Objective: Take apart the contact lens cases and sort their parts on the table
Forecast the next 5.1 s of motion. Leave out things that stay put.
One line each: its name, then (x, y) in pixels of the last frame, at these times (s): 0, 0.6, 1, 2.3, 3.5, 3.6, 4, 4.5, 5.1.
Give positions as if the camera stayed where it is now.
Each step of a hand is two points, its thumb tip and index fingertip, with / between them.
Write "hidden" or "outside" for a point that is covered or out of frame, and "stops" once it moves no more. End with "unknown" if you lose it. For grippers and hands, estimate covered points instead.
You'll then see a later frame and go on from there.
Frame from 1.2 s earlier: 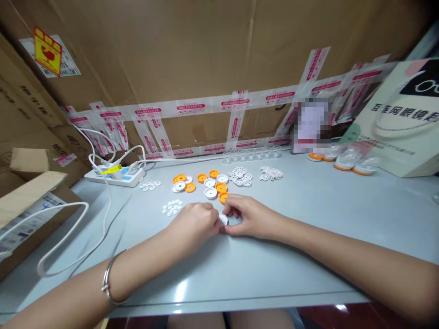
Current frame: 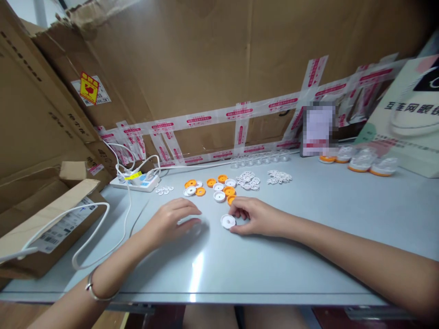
left hand: (199, 220)/(202, 217) (232, 220)/(235, 223) (235, 221)/(228, 222) (206, 220)/(208, 221) (226, 221)/(226, 221) (226, 220)/(225, 221) (222, 214)/(219, 218) (156, 205)/(157, 209) (173, 196)/(171, 201)

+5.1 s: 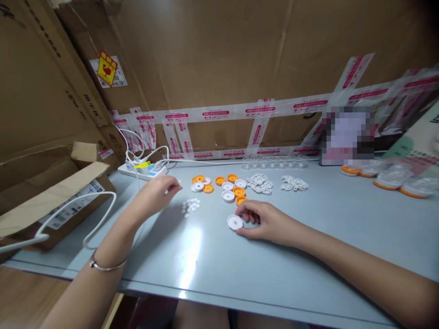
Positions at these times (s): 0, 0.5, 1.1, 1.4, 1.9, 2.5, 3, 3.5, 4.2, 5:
white round case base: (235, 222) (234, 223) (195, 182) stops
small white ring cap: hidden hidden (235, 225) (235, 225) (235, 225) (234, 224) (188, 197) (157, 179) (162, 182) hidden
clear plastic case cup: (353, 163) (353, 163) (353, 163) (353, 163) (353, 163) (353, 163) hidden hidden (241, 218) (232, 217)
orange case lid: (350, 171) (350, 171) (350, 171) (350, 171) (350, 171) (350, 171) hidden hidden (236, 228) (229, 223)
left hand: (182, 188)/(179, 194) (237, 234)/(235, 221) (194, 184)/(192, 179) (193, 185)/(192, 181) (201, 182)/(200, 174) (231, 223)/(238, 228) (226, 223)/(230, 229) (157, 183)/(158, 183) (164, 185)/(163, 182) (239, 238)/(231, 226)
right hand: (239, 231)/(239, 222) (238, 234)/(239, 222) (243, 236)/(241, 221) (243, 235)/(241, 221) (242, 234)/(241, 222) (285, 169)/(284, 169) (346, 166)/(344, 160) unknown

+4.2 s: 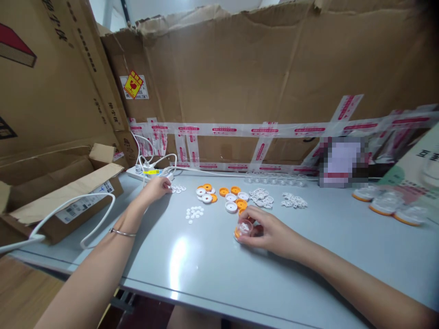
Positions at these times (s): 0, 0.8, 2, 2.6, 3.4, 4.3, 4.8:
clear plastic case cup: (246, 227) (237, 225) (249, 190) (240, 174) (245, 178) stops
orange case lid: (241, 234) (234, 230) (235, 234) (233, 233) (232, 236) (239, 234) (239, 234)
white round case base: (242, 239) hidden (235, 240) (233, 239) hidden (238, 240) (238, 240)
white lens basket holder: (244, 228) (236, 226) (236, 230) (235, 229) hidden (244, 207) (247, 206)
left hand: (172, 190)/(171, 188) (242, 246)/(235, 234) (241, 250)/(235, 234) (240, 251)/(235, 234) (242, 248)/(230, 235) (237, 225)/(238, 204) (247, 211)/(250, 203)
right hand: (241, 238)/(243, 231) (231, 237)/(242, 230) (247, 196)/(248, 188) (241, 178)/(237, 172) (235, 235)/(231, 240) (243, 212)/(243, 204) (253, 208)/(252, 202)

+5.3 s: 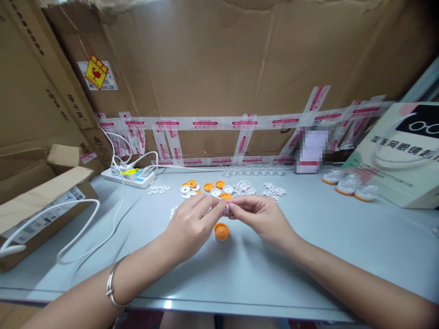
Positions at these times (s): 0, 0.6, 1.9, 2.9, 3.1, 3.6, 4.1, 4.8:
white lens basket holder: (226, 209) (227, 211) (219, 199) (225, 209) (225, 209) (226, 209) (227, 208) (217, 203)
left hand: (221, 212)/(228, 207) (221, 217)/(229, 212) (217, 199)/(217, 197) (224, 212)/(227, 206) (217, 209)/(226, 201) (219, 213)/(223, 211) (222, 215)/(226, 211) (216, 206)/(223, 200)
right hand: (227, 207)/(223, 205) (226, 209)/(229, 210) (223, 203)/(217, 195) (224, 203)/(222, 205) (224, 203)/(223, 203) (223, 210)/(222, 209) (226, 207)/(227, 208) (256, 183)/(254, 184)

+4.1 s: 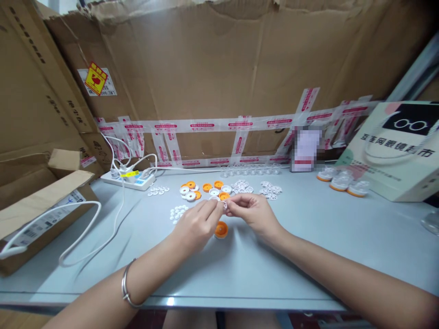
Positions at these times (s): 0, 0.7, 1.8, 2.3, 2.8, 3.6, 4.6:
orange case lid: (221, 229) (221, 229) (219, 229) (219, 223) (221, 220) (223, 189) (224, 189)
white round case base: (221, 236) (221, 236) (219, 235) (219, 229) (221, 227) (219, 223) (224, 223)
white lens basket holder: (224, 206) (215, 200) hidden hidden hidden hidden hidden
small white basket cover: hidden (252, 182) (263, 183) hidden hidden hidden hidden
left hand: (220, 212)/(224, 209) (214, 203)/(220, 197) (227, 246)/(225, 219) (222, 232)/(218, 224) (224, 230)/(221, 221) (218, 232)/(222, 221) (220, 227)/(222, 217)
right hand: (223, 204)/(225, 206) (252, 182)/(251, 183) (262, 181)/(265, 182) (237, 199)/(239, 195) (222, 229)/(222, 220) (221, 192)/(222, 186) (227, 231)/(223, 222)

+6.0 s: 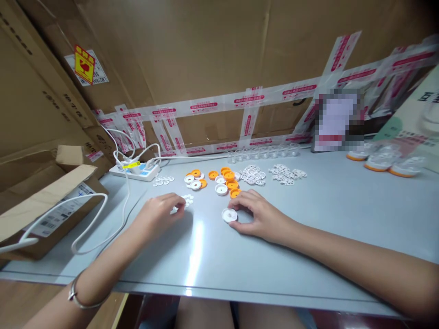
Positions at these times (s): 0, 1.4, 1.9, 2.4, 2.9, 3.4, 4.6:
left hand: (182, 206)/(185, 208) (232, 211)/(225, 213) (181, 207)/(181, 213) (220, 214)/(219, 215) (229, 214)/(225, 215) (231, 209)/(225, 216) (158, 194)/(158, 196)

